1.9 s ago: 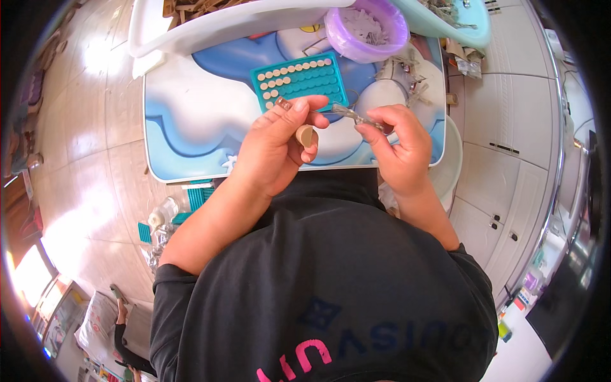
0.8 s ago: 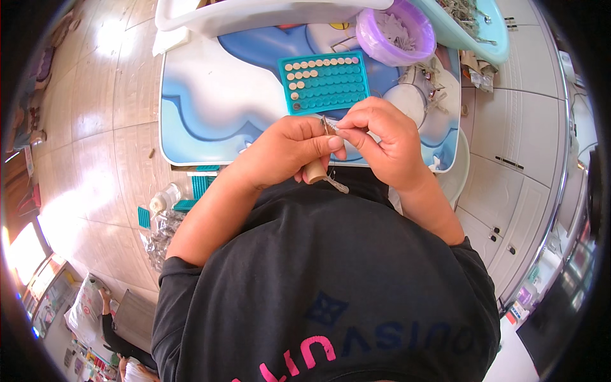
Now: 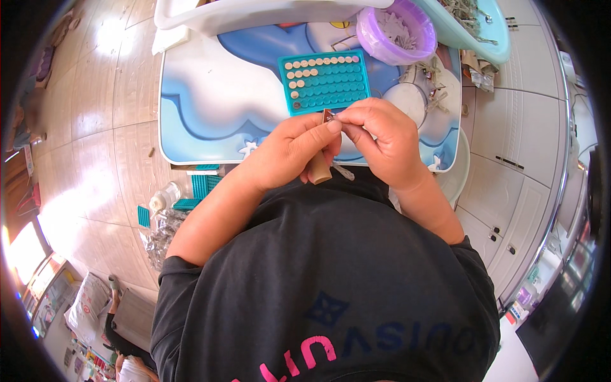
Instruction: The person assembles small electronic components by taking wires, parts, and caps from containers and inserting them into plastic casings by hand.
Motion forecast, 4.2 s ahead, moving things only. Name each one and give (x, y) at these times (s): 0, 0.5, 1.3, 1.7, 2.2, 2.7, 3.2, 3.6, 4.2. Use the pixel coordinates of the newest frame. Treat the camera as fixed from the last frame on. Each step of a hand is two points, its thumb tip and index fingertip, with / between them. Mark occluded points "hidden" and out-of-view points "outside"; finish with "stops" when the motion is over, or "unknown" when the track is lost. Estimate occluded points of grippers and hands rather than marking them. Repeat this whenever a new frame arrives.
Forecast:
brown plastic casing: (319, 169) (318, 172) (309, 168) (310, 114) (319, 130) (319, 129) (326, 128) (324, 130) (304, 113)
bundled LED wire string: (344, 172) (343, 167) (336, 154) (345, 190) (346, 178) (347, 180) (325, 169) (337, 169) (332, 151)
left hand: (334, 122)/(332, 151) (336, 131)/(329, 150) (322, 130)/(329, 128) (313, 105)/(305, 88) (307, 106)/(319, 120) (309, 114)/(326, 109) (314, 119)/(327, 101) (316, 115)/(326, 105) (296, 102)/(302, 94)
right hand: (344, 126)/(345, 118) (343, 128)/(344, 119) (350, 111)/(353, 106) (335, 133)/(333, 135) (340, 142)/(338, 134) (336, 142)/(341, 137) (338, 113)/(340, 108) (336, 113)/(341, 109) (322, 134)/(331, 118)

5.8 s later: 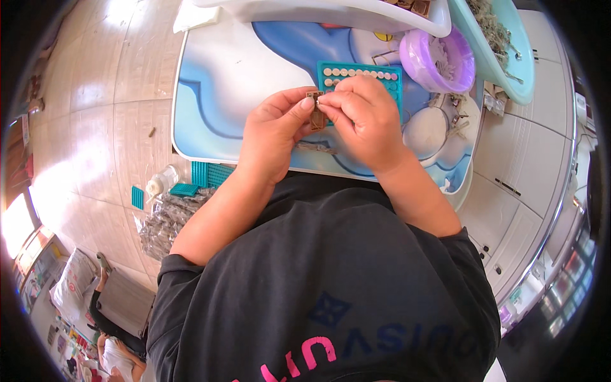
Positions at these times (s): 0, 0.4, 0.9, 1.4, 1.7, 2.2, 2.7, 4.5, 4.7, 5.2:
brown plastic casing: (317, 112) (313, 107) (315, 110) (312, 107) (312, 107) (316, 111) (315, 113) hidden hidden (300, 119)
bundled LED wire string: (317, 147) (318, 143) (318, 146) (318, 145) (318, 144) (316, 147) (315, 148) hidden hidden (310, 160)
silver button battery: hidden (329, 105) (321, 95) hidden hidden hidden hidden hidden hidden hidden
right hand: (325, 106)/(333, 100) (337, 116)/(344, 111) (327, 99)/(338, 95) (339, 103)/(343, 94) (337, 109)/(341, 101) (327, 100)/(334, 94) (323, 102)/(328, 97) unknown

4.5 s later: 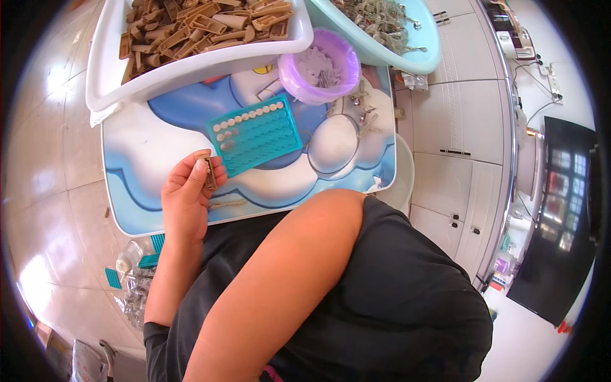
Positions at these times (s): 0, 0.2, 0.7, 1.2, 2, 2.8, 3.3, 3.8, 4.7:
brown plastic casing: hidden hidden (209, 176) (206, 171) (241, 189) (243, 180) (257, 170) (268, 167) (252, 170)
bundled LED wire string: hidden hidden (229, 210) (225, 205) (250, 215) (250, 213) (244, 222) (239, 231) (241, 231)
brown plastic cover: hidden hidden hidden hidden (239, 171) (243, 177) (256, 168) (268, 167) (252, 168)

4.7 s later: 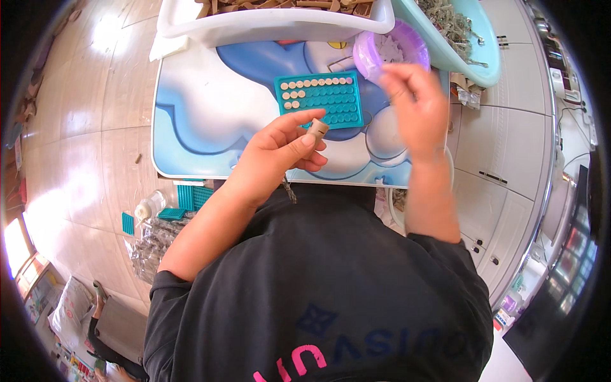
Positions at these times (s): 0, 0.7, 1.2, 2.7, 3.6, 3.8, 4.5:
brown plastic casing: (316, 133) (304, 140) (302, 137) (314, 142) (309, 141) (328, 134) hidden
bundled LED wire string: (289, 191) (285, 189) (290, 185) (309, 189) (306, 187) hidden hidden
brown plastic cover: (317, 131) (305, 139) (303, 136) (314, 141) (309, 141) (328, 134) hidden
small clear plastic tab: hidden hidden (399, 54) (319, 127) (314, 128) hidden hidden
left hand: (312, 133)/(320, 117) (303, 121)/(315, 116) (297, 118)/(310, 115) (306, 122)/(327, 124) (302, 122)/(317, 124) (310, 118)/(316, 118) outside
right hand: (383, 79)/(384, 71) (384, 49)/(382, 39) (403, 52)/(396, 39) (327, 131)/(331, 124) (320, 134)/(326, 127) (322, 143)/(331, 121) (431, 185)/(433, 184)

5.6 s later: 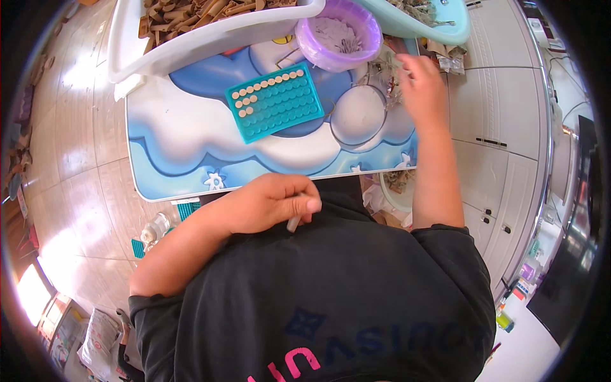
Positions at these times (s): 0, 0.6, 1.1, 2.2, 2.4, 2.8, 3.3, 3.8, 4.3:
brown plastic casing: (294, 222) (304, 156) (296, 146) (253, 145) (253, 146) (259, 150) (272, 156) (271, 156) (252, 138)
bundled LED wire string: hidden (410, 76) (348, 97) (276, 197) (275, 197) (272, 194) (264, 213) (252, 207) (257, 192)
left hand: (317, 213)/(315, 213) (327, 161)/(326, 150) (322, 141)/(320, 127) (277, 131)/(282, 126) (278, 133)/(286, 127) (283, 137)/(291, 128) (251, 121)/(275, 116) (256, 130)/(275, 118) (241, 123)/(250, 106)
right hand: (401, 65)/(401, 60) (402, 86)/(375, 82) (350, 113)/(325, 108) (297, 147)/(301, 138) (302, 139)/(307, 131) (304, 134)/(305, 130) (276, 141)/(277, 137) (278, 137)/(279, 135) (274, 143)/(289, 123)

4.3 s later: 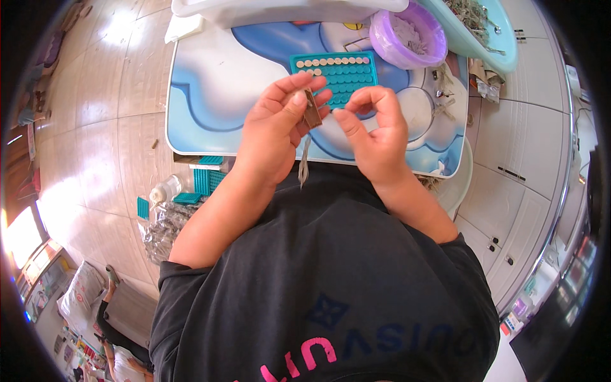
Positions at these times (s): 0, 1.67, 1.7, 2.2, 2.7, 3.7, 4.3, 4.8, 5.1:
brown plastic casing: (310, 109) (301, 105) (300, 107) (292, 114) stops
bundled LED wire string: (304, 164) (325, 160) (322, 159) (302, 155) (302, 150) stops
silver button battery: (303, 83) (303, 83) (303, 83) (303, 83) (303, 83) (305, 84) (292, 99) hidden hidden
silver button battery: (317, 72) (317, 72) (317, 72) (317, 72) hidden hidden hidden (317, 74) (292, 95)
left hand: (304, 91)/(314, 78) (291, 96)/(301, 90) (290, 97)/(300, 91) (284, 101)/(294, 95) stops
right hand: (334, 118)/(353, 102) (314, 136)/(307, 124) (313, 138)/(305, 125) (317, 94)/(316, 84) (317, 88)/(321, 80) (311, 87)/(312, 81) (300, 104)/(304, 98) (325, 78)/(326, 73) (304, 98)/(309, 91)

